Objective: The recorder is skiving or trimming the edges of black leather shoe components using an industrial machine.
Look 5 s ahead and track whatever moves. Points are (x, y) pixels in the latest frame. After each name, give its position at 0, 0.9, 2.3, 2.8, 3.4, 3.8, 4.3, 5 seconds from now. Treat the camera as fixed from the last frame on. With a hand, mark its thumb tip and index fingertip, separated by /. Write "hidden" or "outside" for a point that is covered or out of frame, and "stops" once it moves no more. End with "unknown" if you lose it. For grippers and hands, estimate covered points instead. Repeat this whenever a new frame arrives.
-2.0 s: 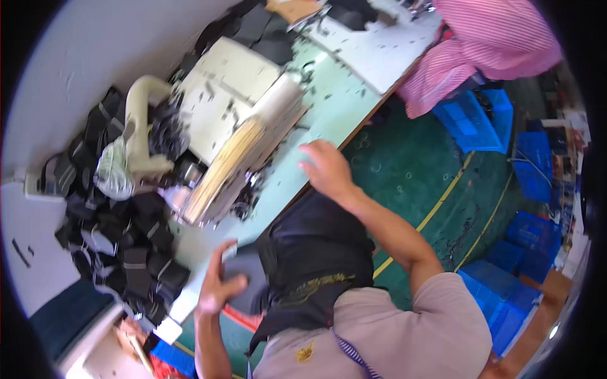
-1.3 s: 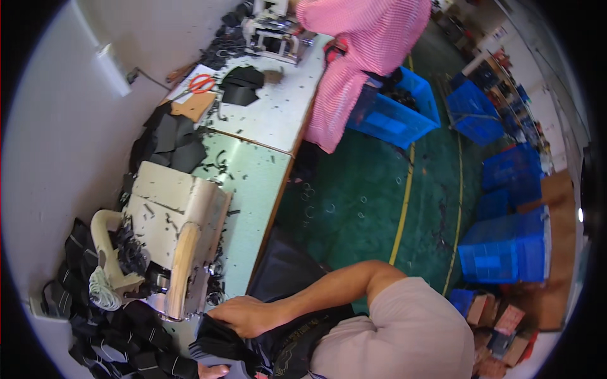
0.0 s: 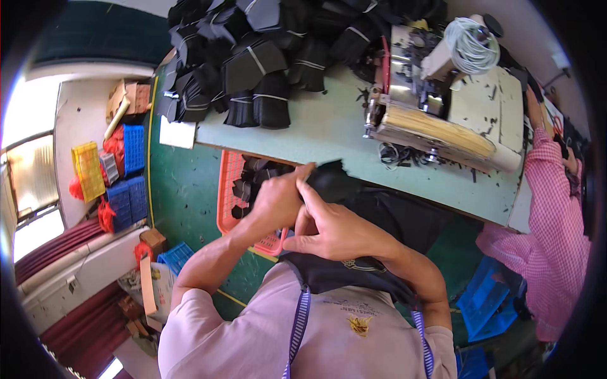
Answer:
stack of black leather pieces: (254, 65) (256, 61) (329, 144) (321, 206) (322, 163) (318, 132) (316, 144) (305, 147)
white rubber band: (256, 61) (254, 59) (326, 142) (360, 184) (429, 182) (457, 182) stops
left hand: (312, 200)/(312, 163) (254, 75)/(224, 54) (340, 169)/(316, 140) (296, 206)/(328, 180) (318, 170)/(316, 144) (316, 150)/(293, 116) (322, 156)/(302, 129) (303, 149)/(313, 143)
right hand: (290, 242)/(292, 187) (313, 153)/(320, 139) (338, 154)/(339, 150) (372, 189)/(379, 202) (448, 180)/(451, 181) (363, 172)/(371, 168) (319, 147)/(327, 144) (366, 151)/(365, 151)

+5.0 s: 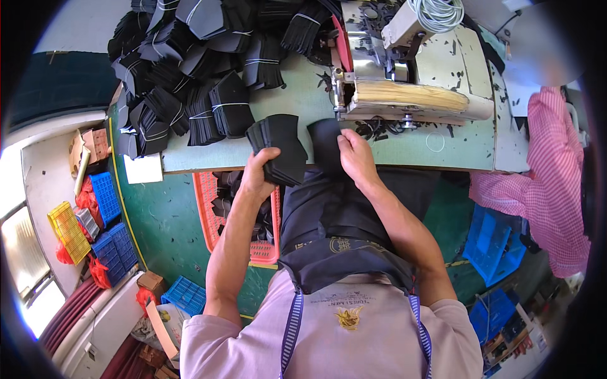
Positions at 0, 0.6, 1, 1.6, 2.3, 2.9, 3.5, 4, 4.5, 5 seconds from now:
stack of black leather pieces: (279, 148) (282, 152) (284, 151) (260, 168) (282, 160) (258, 160) (278, 159) (278, 156) (250, 165) (269, 157)
black leather piece: hidden hidden hidden hidden (315, 159) (294, 132) hidden hidden hidden hidden
left hand: (276, 150)/(285, 142) (273, 154)/(286, 147) (281, 154)/(290, 144) (264, 175)/(259, 159) (290, 167)/(285, 151) (262, 165)/(261, 150) (283, 166)/(279, 149) (278, 158)/(281, 144) (242, 170)/(247, 156) (278, 165)/(273, 148)
right hand: (339, 136)/(338, 136) (336, 148)/(343, 136) (301, 155)/(310, 147) (289, 128)/(305, 114) (315, 151)/(318, 153) (299, 138)/(308, 134) (313, 147)/(313, 144) (304, 160)/(313, 147) (283, 132)/(296, 110) (286, 162)/(298, 145)

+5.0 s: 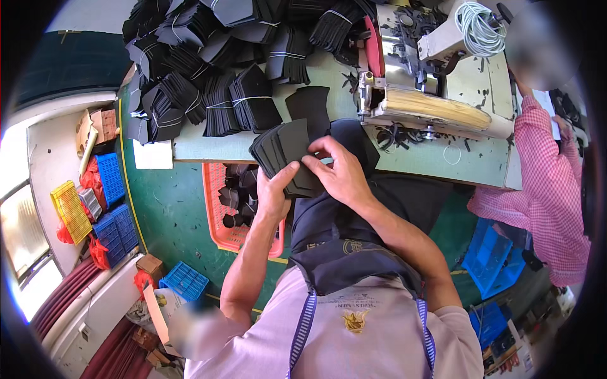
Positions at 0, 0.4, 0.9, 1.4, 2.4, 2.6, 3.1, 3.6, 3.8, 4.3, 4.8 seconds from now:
stack of black leather pieces: (285, 155) (298, 161) (308, 162) (312, 160) (276, 159) (290, 154) (303, 157) (301, 159) (287, 159) (288, 155) (276, 165)
black leather piece: hidden hidden hidden hidden hidden hidden hidden (330, 161) (351, 151) hidden hidden
black leather piece: hidden hidden hidden hidden hidden hidden hidden hidden hidden (309, 157) (300, 123)
left hand: (294, 165)/(289, 147) (314, 178)/(303, 154) (328, 182)/(317, 155) (327, 179)/(318, 153) (291, 166)/(283, 147) (309, 170)/(291, 147) (316, 178)/(294, 152) (309, 167)/(303, 151) (286, 164)/(293, 149) (299, 161)/(297, 145) (276, 163)/(281, 154)
right hand: (303, 162)/(315, 145) (314, 169)/(321, 165) (328, 167)/(331, 166) (329, 166)/(332, 164) (306, 136)/(323, 120) (292, 162)/(306, 145) (308, 166)/(316, 156) (331, 159)/(331, 156) (369, 147)/(372, 137) (314, 152)/(324, 149) (310, 115)/(326, 101)

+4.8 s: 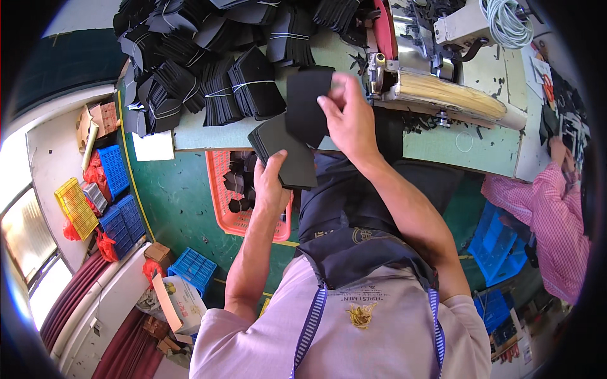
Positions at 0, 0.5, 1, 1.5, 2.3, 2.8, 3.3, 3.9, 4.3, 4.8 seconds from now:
stack of black leather pieces: (283, 152) (304, 141) (303, 142) (279, 141) (302, 141) (279, 140) (314, 138) (287, 140) (309, 133) hidden
black leather piece: (308, 107) (313, 89) (313, 89) hidden hidden hidden hidden hidden hidden hidden
left hand: (283, 150)/(288, 140) (318, 161)/(305, 142) (302, 145)/(307, 130) (295, 146)/(286, 137) (303, 142)/(307, 128) (281, 140)/(290, 133) (309, 146)/(311, 135) (279, 140)/(292, 133) (302, 144)/(311, 146) (307, 104)/(293, 90)
right hand: (318, 99)/(336, 84) (308, 150)/(317, 138) (382, 128)/(394, 117) (325, 111)/(338, 103) (384, 127)/(392, 119) (331, 128)/(340, 123) (336, 134)/(342, 128) (333, 136)/(341, 129) (310, 144)/(323, 126) (391, 141)/(403, 130)

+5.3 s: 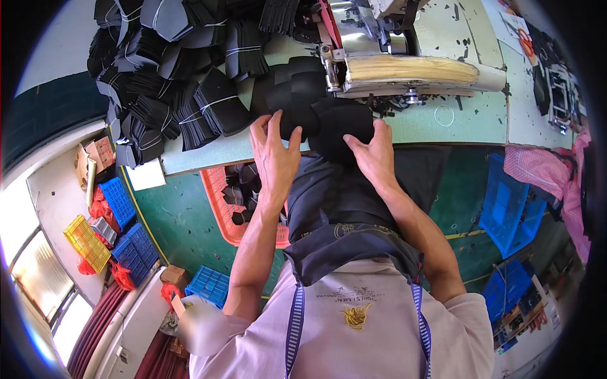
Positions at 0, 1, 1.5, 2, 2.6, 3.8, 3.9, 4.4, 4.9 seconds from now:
sorted stack of black leather pieces: (341, 128) (381, 184) (453, 197) (411, 94) (425, 72) (430, 67) (438, 64) (439, 64) (454, 67)
left hand: (296, 130)/(277, 112) (348, 173)/(340, 117) (338, 153)/(332, 88) (349, 72)/(342, 58) (357, 52)/(347, 54) (352, 55)/(338, 48) (357, 49)/(345, 47) (349, 57)/(339, 45) (358, 51)/(347, 49)
right hand: (346, 136)/(372, 120) (374, 187)/(354, 165) (359, 168)/(325, 156) (380, 112)/(375, 97) (401, 99)/(396, 84) (408, 98)/(406, 84) (409, 96)/(407, 83) (417, 97)/(413, 79) (420, 101)/(420, 85)

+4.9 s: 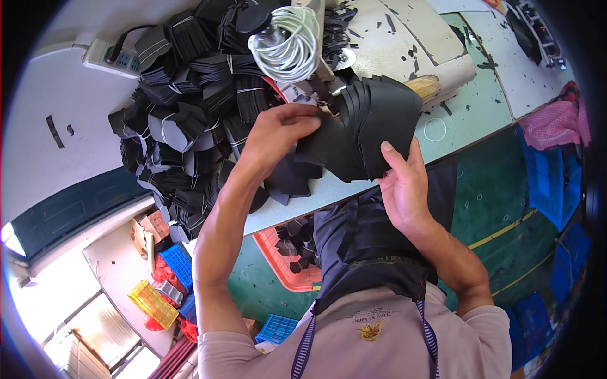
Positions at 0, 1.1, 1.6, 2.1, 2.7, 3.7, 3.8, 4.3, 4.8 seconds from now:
sorted stack of black leather pieces: (360, 129) (354, 154) (347, 265) (319, 169) (335, 146) (345, 145) (348, 140) (340, 153) (346, 146)
left hand: (319, 119)/(315, 116) (348, 177)/(331, 148) (323, 267)/(326, 238) (311, 131)/(306, 126) (318, 119)/(311, 108) (317, 121)/(312, 114) (315, 121)/(312, 113) (310, 124)/(308, 123) (309, 122)/(311, 120)
right hand: (384, 144)/(386, 123) (355, 194)/(367, 151) (361, 268)/(348, 241) (327, 166)/(313, 162) (349, 147)/(335, 140) (356, 151)/(356, 133) (359, 148)/(361, 130) (351, 161)/(353, 138) (358, 161)/(359, 141)

